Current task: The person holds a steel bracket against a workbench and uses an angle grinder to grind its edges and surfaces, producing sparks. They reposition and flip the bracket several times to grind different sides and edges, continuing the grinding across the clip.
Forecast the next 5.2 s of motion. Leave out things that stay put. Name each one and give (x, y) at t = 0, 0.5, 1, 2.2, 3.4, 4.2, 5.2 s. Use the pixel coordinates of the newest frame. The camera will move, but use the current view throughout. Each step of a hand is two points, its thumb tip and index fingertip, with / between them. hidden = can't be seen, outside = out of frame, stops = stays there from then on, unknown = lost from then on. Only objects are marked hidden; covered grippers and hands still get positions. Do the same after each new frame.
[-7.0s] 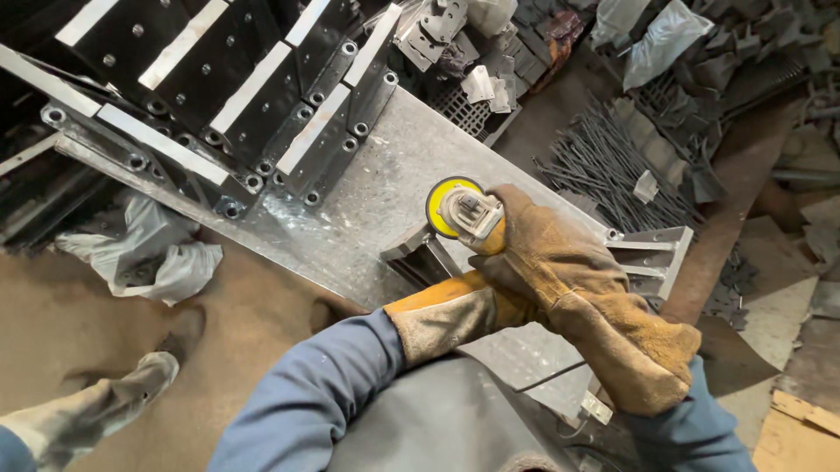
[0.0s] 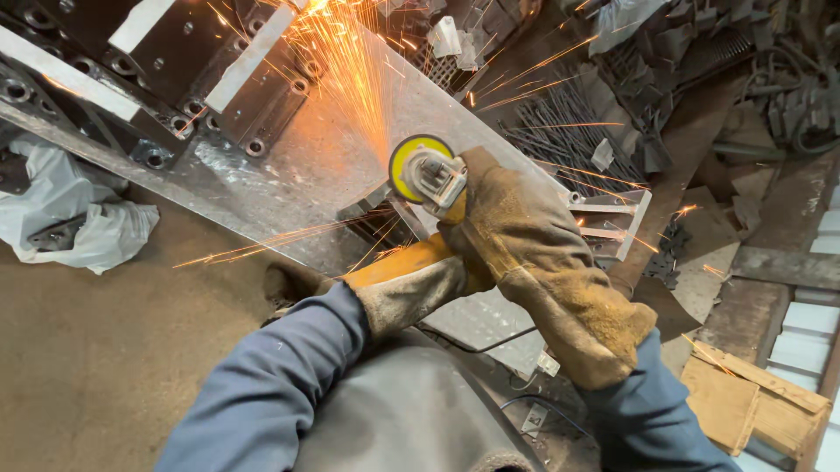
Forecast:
yellow angle grinder: hidden hidden hidden (454, 186) (445, 208) stops

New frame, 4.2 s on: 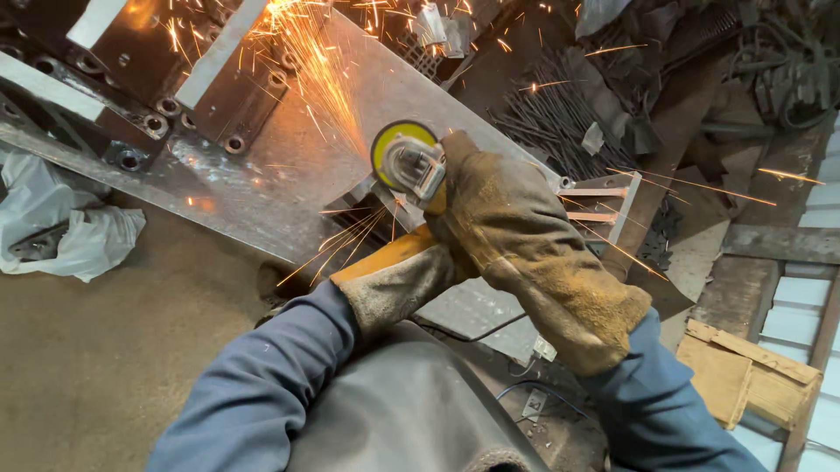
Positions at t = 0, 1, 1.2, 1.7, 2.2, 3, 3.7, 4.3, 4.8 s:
yellow angle grinder: (430, 191) (426, 195) (424, 199) (428, 201) (430, 203) (429, 191) (426, 196) (447, 170) (410, 194)
right hand: (432, 206)/(447, 170) (430, 194)/(449, 167) (431, 189)/(452, 164) (436, 201)/(450, 172) (433, 202)/(450, 171) (430, 194)/(447, 166) (429, 194)/(446, 166) (439, 200)/(470, 151) (406, 206)/(417, 161)

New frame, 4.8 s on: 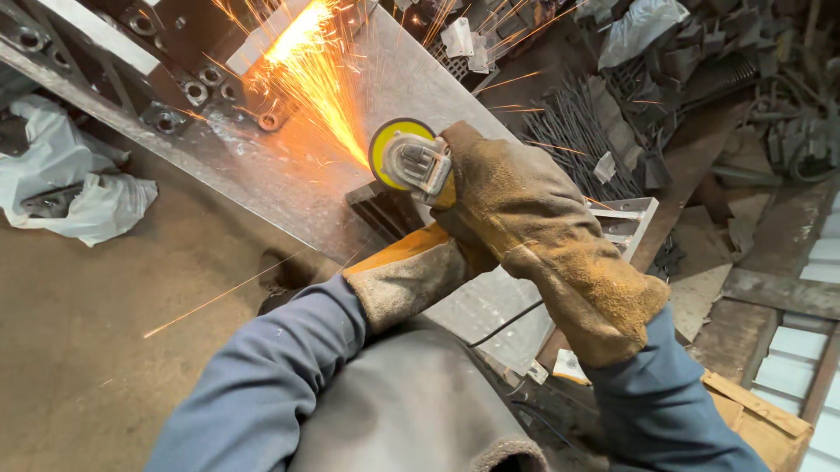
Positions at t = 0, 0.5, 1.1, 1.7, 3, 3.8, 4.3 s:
yellow angle grinder: (440, 186) (461, 174) (439, 188) (474, 170) (608, 270) (594, 327) (549, 291)
ribbed steel bracket: (387, 210) (387, 210) (387, 210) (387, 210) (387, 210) (431, 194) (378, 189)
right hand: (434, 197)/(450, 155) (458, 183)/(483, 151) (454, 183)/(458, 158) (462, 193)/(494, 145) (614, 251)/(621, 219) (611, 328)/(586, 294) (529, 300)/(532, 248)

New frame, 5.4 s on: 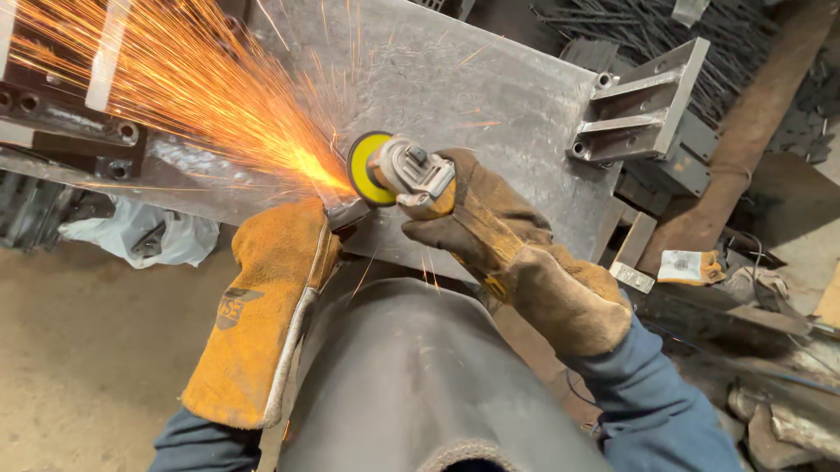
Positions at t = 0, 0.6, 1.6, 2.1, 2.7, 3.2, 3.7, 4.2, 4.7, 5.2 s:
yellow angle grinder: (433, 194) (430, 195) (434, 207) (437, 190) (435, 200) (433, 206) (439, 192) (435, 193) (455, 208) (465, 233)
left hand: (334, 255)/(311, 221) (328, 251)/(307, 224) (320, 244)/(300, 230) (319, 245)/(301, 231) (319, 241)/(305, 228) (326, 238)/(304, 227) (322, 244)/(305, 235) (321, 241)/(305, 226) stops
right hand: (404, 229)/(429, 166) (404, 231)/(417, 166) (412, 242)/(429, 174) (411, 228)/(432, 169) (408, 236)/(428, 171) (409, 236)/(430, 173) (413, 230)/(433, 166) (409, 230)/(425, 167) (433, 254)/(435, 185) (421, 272)/(422, 209)

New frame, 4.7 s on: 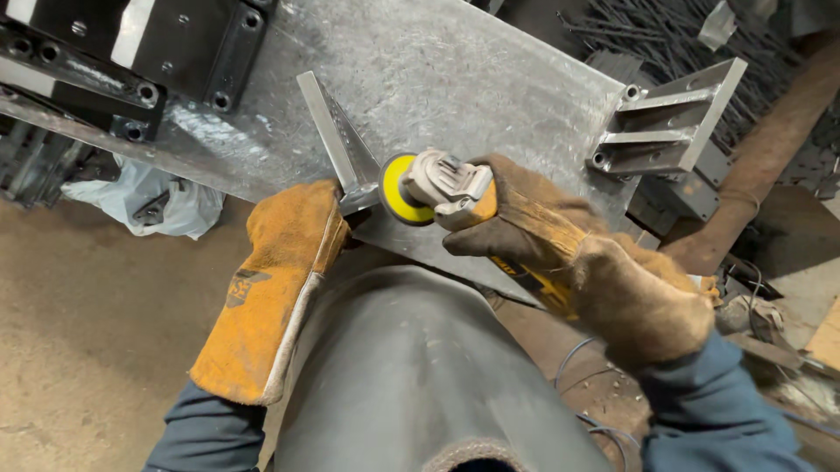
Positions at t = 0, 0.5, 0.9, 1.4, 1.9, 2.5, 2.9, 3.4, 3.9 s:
yellow angle grinder: (475, 205) (486, 230) (489, 243) (466, 242) (408, 241) (506, 205) (537, 242) (546, 242) (549, 238)
ribbed steel bracket: (344, 152) (348, 149) (351, 149) (357, 150) (358, 147) (363, 148) (343, 155) (337, 153) (316, 233)
left hand: (330, 222)/(331, 205) (330, 219)/(331, 207) (336, 222)/(340, 202) (349, 220)/(353, 194) (351, 220)/(355, 192) (352, 223)/(355, 192) (305, 180)/(305, 162) (358, 152)/(328, 114) (307, 262)/(287, 222)
right hand: (449, 248)/(456, 180) (439, 265)/(443, 202) (471, 261)/(466, 217) (444, 285)/(451, 214) (477, 364)/(480, 278) (477, 256)/(494, 201) (537, 238)/(525, 207) (572, 238)/(525, 217) (573, 230)/(514, 210)

